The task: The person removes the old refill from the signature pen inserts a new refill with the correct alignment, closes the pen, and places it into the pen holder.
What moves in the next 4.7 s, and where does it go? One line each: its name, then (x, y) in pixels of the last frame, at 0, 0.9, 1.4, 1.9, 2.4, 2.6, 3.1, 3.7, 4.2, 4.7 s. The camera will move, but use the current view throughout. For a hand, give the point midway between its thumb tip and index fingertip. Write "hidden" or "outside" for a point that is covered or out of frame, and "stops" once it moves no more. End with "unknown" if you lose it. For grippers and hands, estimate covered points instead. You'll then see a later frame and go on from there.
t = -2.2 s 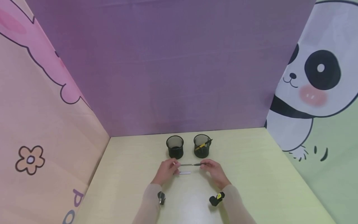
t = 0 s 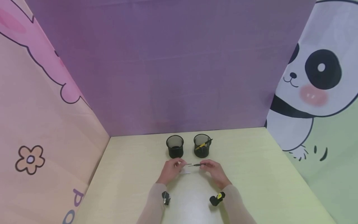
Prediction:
white pen barrel: (184, 173) (184, 173) (183, 171) (177, 168) (179, 168) (179, 168) (179, 168) (183, 167) (186, 168) (187, 167)
left hand: (187, 163) (181, 175) (180, 171) (176, 168) (177, 168) (177, 168) (177, 168) (181, 168) (183, 168) (184, 168)

